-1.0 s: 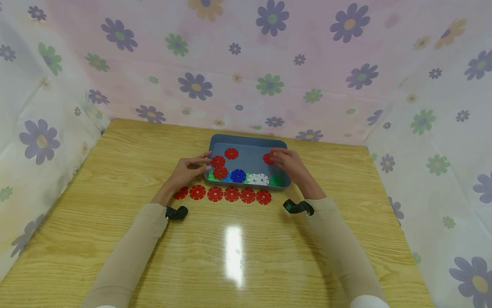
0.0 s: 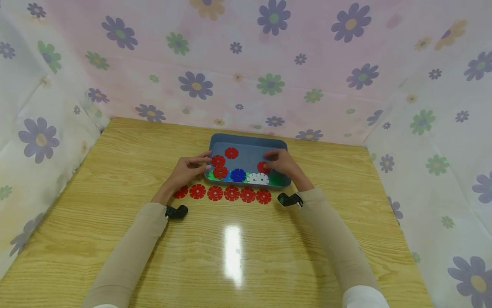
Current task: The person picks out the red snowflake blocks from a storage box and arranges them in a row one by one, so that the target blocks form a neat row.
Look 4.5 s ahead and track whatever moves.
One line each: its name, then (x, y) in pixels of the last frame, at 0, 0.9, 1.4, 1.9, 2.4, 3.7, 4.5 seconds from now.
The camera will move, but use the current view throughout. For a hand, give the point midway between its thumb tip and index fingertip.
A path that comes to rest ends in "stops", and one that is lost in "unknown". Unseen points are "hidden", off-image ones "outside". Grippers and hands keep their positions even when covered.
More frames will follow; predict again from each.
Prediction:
red snowflake block: (264, 167) (259, 169) (261, 162) (261, 162) (262, 161) (266, 174) (278, 201)
right hand: (269, 161) (264, 166) (267, 160) (267, 161) (267, 161) (272, 170) (284, 198)

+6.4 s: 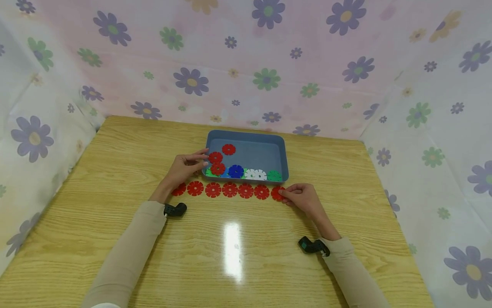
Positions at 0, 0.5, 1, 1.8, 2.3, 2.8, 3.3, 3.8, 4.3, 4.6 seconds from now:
right hand: (287, 194) (288, 193) (287, 193) (290, 192) (279, 193) (266, 171) (260, 143) (247, 137) (234, 143) (232, 148)

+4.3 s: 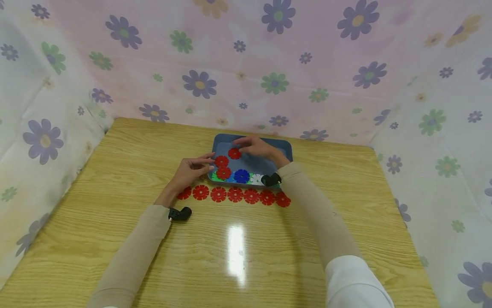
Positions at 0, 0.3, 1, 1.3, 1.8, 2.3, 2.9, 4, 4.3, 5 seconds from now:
red snowflake block: (234, 153) (234, 156) (236, 164) (236, 161) (237, 156) (249, 142) (282, 177) (301, 201) stops
right hand: (240, 147) (238, 152) (239, 162) (239, 162) (244, 155) (255, 140) (287, 176) (304, 198) (305, 200) (308, 200)

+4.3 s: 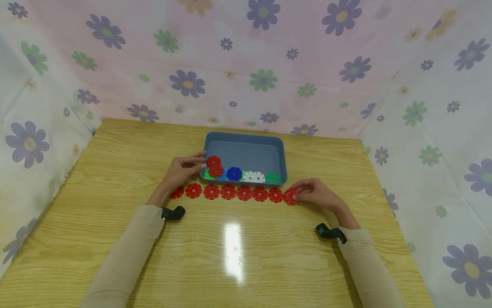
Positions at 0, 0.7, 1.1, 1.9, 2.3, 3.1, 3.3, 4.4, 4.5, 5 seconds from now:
right hand: (297, 195) (300, 195) (300, 195) (301, 196) (300, 192) (263, 161) (253, 155) (222, 166) (221, 167) (220, 171)

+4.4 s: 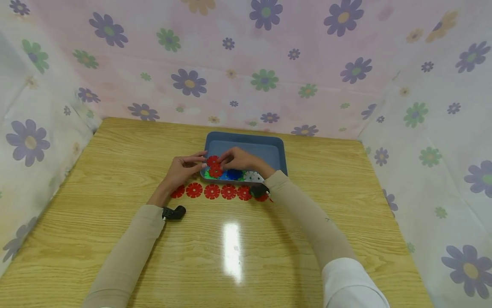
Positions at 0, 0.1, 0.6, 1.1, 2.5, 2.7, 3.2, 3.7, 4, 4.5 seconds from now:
red snowflake block: (216, 171) (215, 172) (214, 173) (213, 173) (224, 169) (230, 159) (262, 141) (304, 149) (305, 173) (306, 187)
right hand: (222, 166) (222, 167) (221, 171) (219, 172) (227, 162) (234, 154) (266, 136) (311, 146) (315, 168) (315, 184)

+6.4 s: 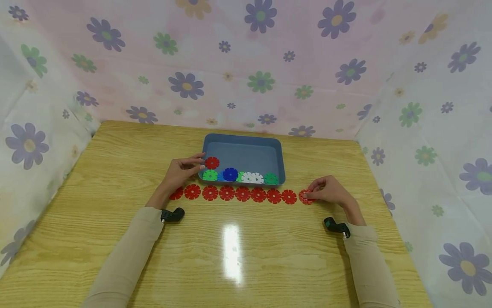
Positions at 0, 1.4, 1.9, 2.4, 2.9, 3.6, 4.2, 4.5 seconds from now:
right hand: (312, 195) (285, 177) (254, 162) (236, 158) (218, 156) (215, 161) (216, 163) (220, 159)

